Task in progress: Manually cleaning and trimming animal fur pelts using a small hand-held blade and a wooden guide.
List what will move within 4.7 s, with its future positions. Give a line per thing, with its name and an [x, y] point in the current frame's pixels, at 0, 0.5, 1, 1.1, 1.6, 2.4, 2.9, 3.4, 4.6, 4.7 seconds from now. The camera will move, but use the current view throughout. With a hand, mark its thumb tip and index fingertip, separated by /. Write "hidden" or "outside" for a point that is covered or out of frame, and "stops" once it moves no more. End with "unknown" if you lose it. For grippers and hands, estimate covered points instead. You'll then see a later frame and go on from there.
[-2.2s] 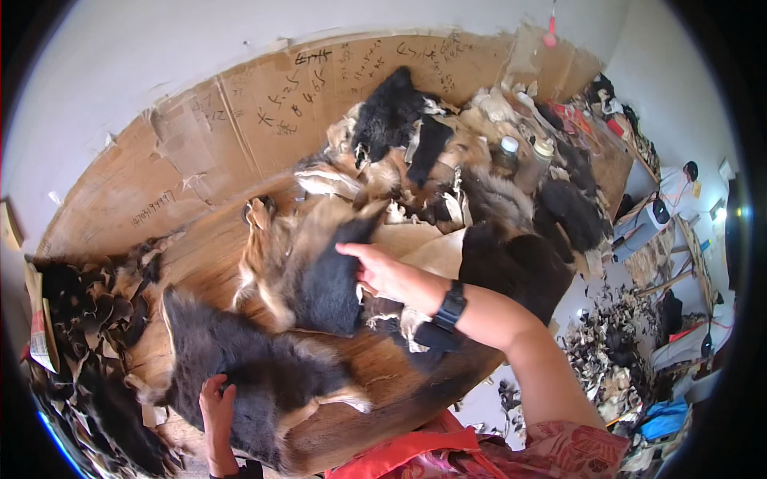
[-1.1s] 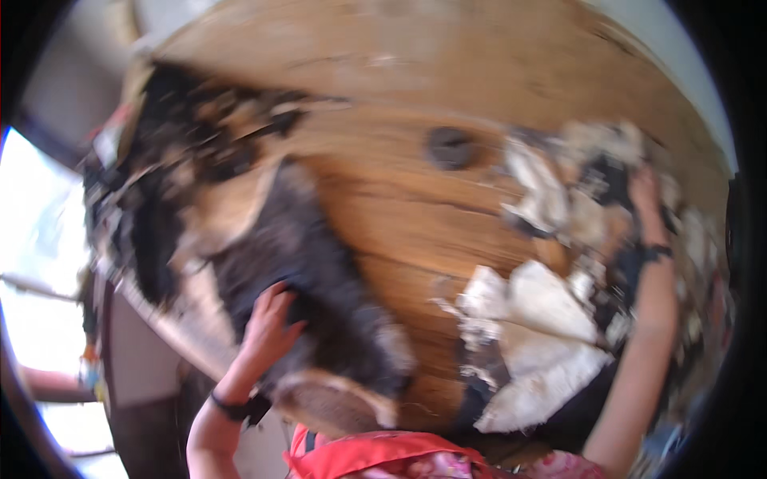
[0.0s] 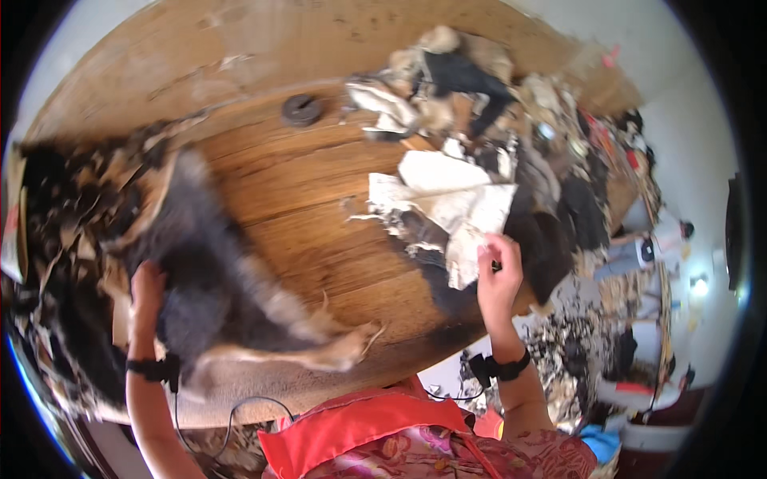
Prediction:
large dark pelt with tan edges and white underside: [210, 287] [213, 277] [210, 274] [210, 274] [203, 285] [186, 312] [206, 285] [209, 279] [294, 280] [292, 280]
dark brown pelt with ragged white underside: [446, 216] [461, 210] [466, 217] [466, 211] [532, 44] [484, 77] [479, 71] [494, 83] stops
left hand: [163, 277]/[155, 271] [167, 269]/[160, 258] [163, 265]/[157, 256] [164, 264]/[158, 256] [162, 277]/[156, 271] [150, 294]/[146, 290] [180, 283]/[164, 270] [185, 312]/[172, 305] [219, 294]/[214, 278] [220, 290]/[217, 270]
right hand: [482, 252]/[489, 237] [519, 182]/[535, 164] [485, 246]/[477, 245] [481, 232]/[473, 230] [581, 64]/[563, 53] [476, 63]/[498, 45] [461, 70]/[478, 62] [272, 285]/[276, 279] [369, 254]/[375, 248] [367, 251]/[373, 244]

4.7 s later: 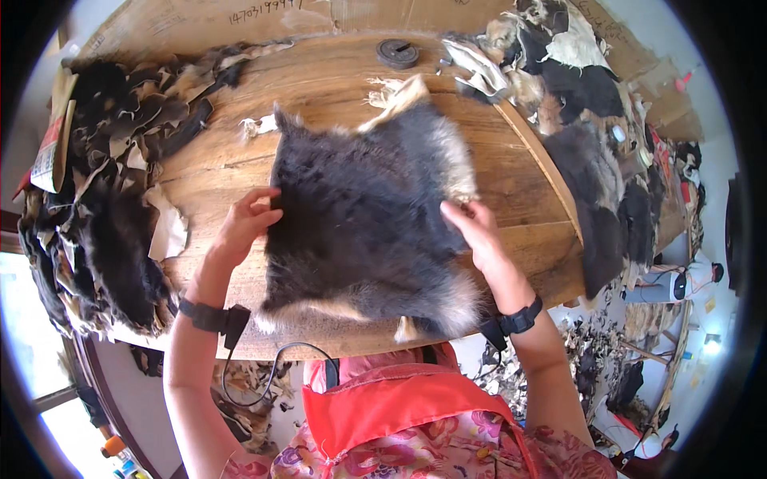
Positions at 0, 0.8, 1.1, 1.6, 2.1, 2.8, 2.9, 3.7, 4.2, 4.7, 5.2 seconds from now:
large dark pelt with tan edges and white underside: [363, 216] [363, 210] [358, 212] [370, 248] [366, 261] [387, 253] [385, 248] [371, 246] [367, 258] [433, 328] [378, 223]
left hand: [281, 216]/[280, 195] [227, 267]/[230, 266] [341, 285]/[340, 245] [362, 339]/[350, 284] [345, 307]/[327, 252] [317, 194]/[305, 199] [315, 190]/[304, 194] [314, 222]/[290, 176] [294, 337]/[283, 335] [225, 329]/[239, 305] [281, 225]/[269, 227]
right hand: [447, 198]/[449, 195] [524, 202]/[520, 196] [416, 262]/[416, 251] [409, 337]/[404, 282] [390, 266]/[375, 228] [410, 110]/[416, 103] [410, 104]/[416, 99] [427, 135]/[430, 98] [453, 323]/[466, 307] [583, 314]/[614, 275] [453, 207]/[470, 202]

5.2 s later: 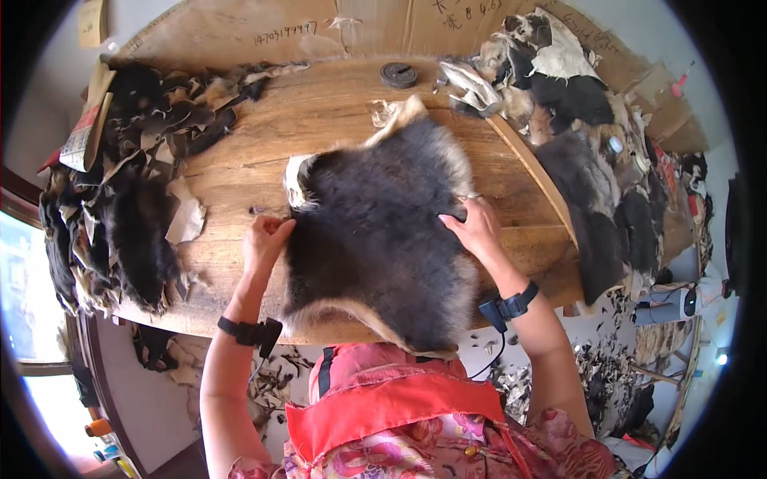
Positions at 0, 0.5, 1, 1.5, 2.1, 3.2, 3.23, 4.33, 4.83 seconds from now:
large dark pelt with tan edges and white underside: [378, 228] [373, 228] [379, 234] [378, 87] [362, 179] [355, 206] [353, 210] [365, 206] [360, 220]
small metal blade: hidden hidden hidden hidden hidden hidden hidden [451, 33] [559, 187]
left hand: [288, 223]/[278, 225] [302, 230]/[306, 218] [302, 232]/[304, 213] [256, 108]/[263, 87] [309, 203]/[311, 175] [226, 263]/[222, 260] [219, 275]/[214, 271] [258, 292]/[243, 285] [353, 276]/[321, 238]
right hand: [445, 211]/[463, 208] [439, 232]/[434, 216] [447, 236]/[446, 211] [498, 111]/[500, 96] [377, 208]/[368, 190] [485, 210]/[485, 203] [501, 203]/[500, 196] [453, 22]/[453, 25] [549, 197]/[559, 190]

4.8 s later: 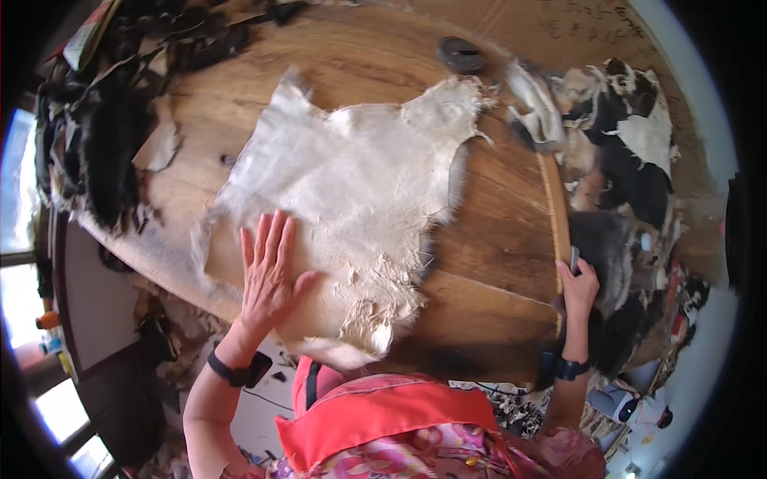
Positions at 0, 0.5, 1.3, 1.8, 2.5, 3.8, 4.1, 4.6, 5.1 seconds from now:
large dark pelt with tan edges and white underside: [342, 216] [323, 220] [306, 232] [303, 226] [317, 222] [311, 222] [316, 220] [314, 212] [349, 138]
small metal blade: [574, 260] [546, 251] [298, 216] [291, 222] [411, 264] [406, 267] [298, 217] [267, 217] [188, 160]
long wooden guide: [560, 234] [538, 236] [314, 205] [311, 213] [318, 217] stops
left hand: [313, 271]/[290, 219] [389, 382]/[393, 341] [348, 346]/[346, 329] [364, 336]/[359, 319] [387, 310]/[389, 290] [381, 278]/[378, 274] [364, 288]/[365, 283] [303, 253]/[298, 236] [260, 265]/[260, 246]
right hand: [559, 264]/[572, 261] [535, 263]/[534, 247] [322, 221]/[311, 177] [315, 219]/[306, 179] [388, 264]/[374, 258] [394, 265]/[381, 259] [307, 222]/[300, 212] [294, 229]/[290, 221] [214, 174]/[222, 174]

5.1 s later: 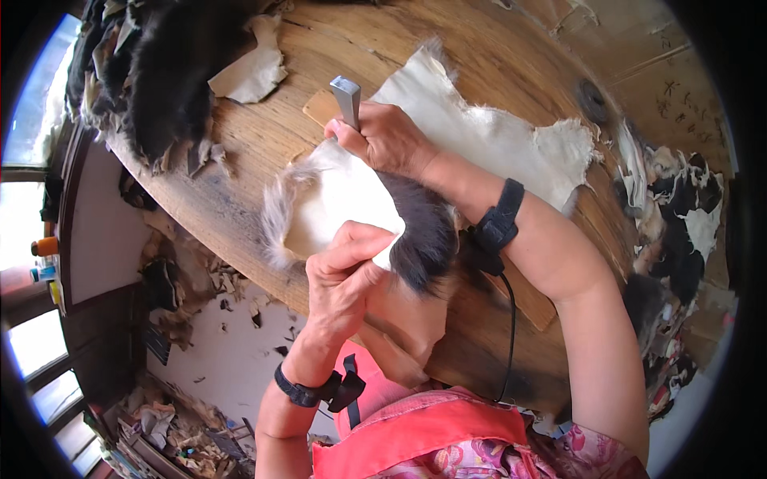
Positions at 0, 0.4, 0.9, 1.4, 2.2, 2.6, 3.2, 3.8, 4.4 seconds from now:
large dark pelt with tan edges and white underside: [485, 138] [485, 138] [485, 138] [471, 171] [533, 104] [640, 132] stops
small metal blade: [348, 102] [313, 101] [472, 173] [589, 287] [575, 244] [584, 211] [603, 204] stops
long wooden guide: [330, 110] [376, 149] [435, 203] [591, 216] [619, 244] stops
half pelt with cream underside and dark fur: [372, 251] [361, 255] [268, 192] [266, 151] [266, 151] [266, 151] [254, 171] [524, 52] [540, 71]
small black pelt with ragged cream underside: [174, 84] [174, 84] [174, 84] [174, 84] [174, 84] [174, 84] [174, 84] [172, 52] [381, 130]
left hand: [393, 264]/[396, 241] [320, 267]/[326, 252] [231, 104]/[214, 57] [448, 244]/[486, 211] [555, 102]/[560, 84] [603, 217]/[622, 191] [199, 137]/[198, 129] [208, 97]/[203, 82] [269, 199]/[289, 182]
right hand: [334, 130]/[335, 132] [306, 125]/[314, 129] [455, 190]/[473, 182] [572, 285]/[594, 272] [551, 242]/[557, 226] [570, 213]/[566, 206] [320, 163]/[323, 180] [637, 85]/[656, 83] [560, 256]/[527, 240]

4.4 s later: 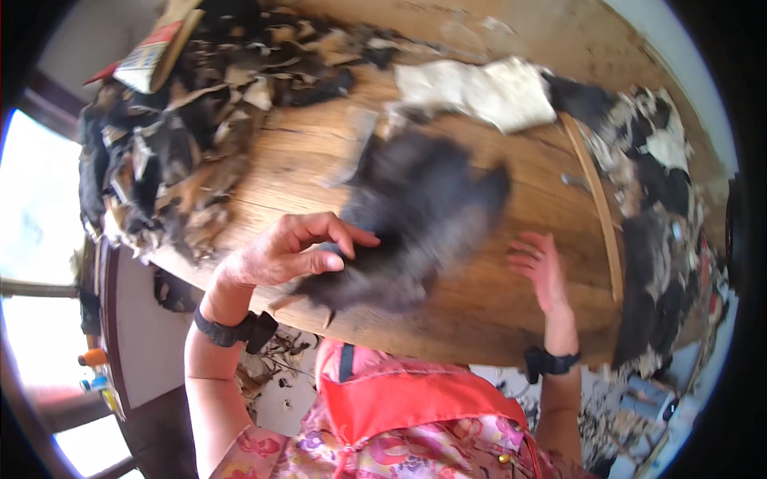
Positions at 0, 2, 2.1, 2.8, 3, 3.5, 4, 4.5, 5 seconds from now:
small black pelt with ragged cream underside: [407, 222] [452, 277] [450, 283] [424, 310] [424, 298] [417, 301] [430, 290] [427, 299] [429, 274]
left hand: [341, 267]/[348, 254] [429, 310]/[437, 295] [429, 319]/[437, 303] [460, 350]/[472, 330] [460, 350]/[473, 334] [465, 349]/[476, 333] [480, 354]/[492, 333] [449, 345]/[463, 321] [446, 348]/[459, 330]
right hand: [550, 236]/[522, 235] [454, 278]/[449, 253] [455, 286]/[450, 260] [420, 240]/[423, 232] [426, 219]/[423, 213] [399, 210]/[402, 209] [452, 206]/[454, 199] [393, 219]/[414, 211] [413, 163]/[425, 165]

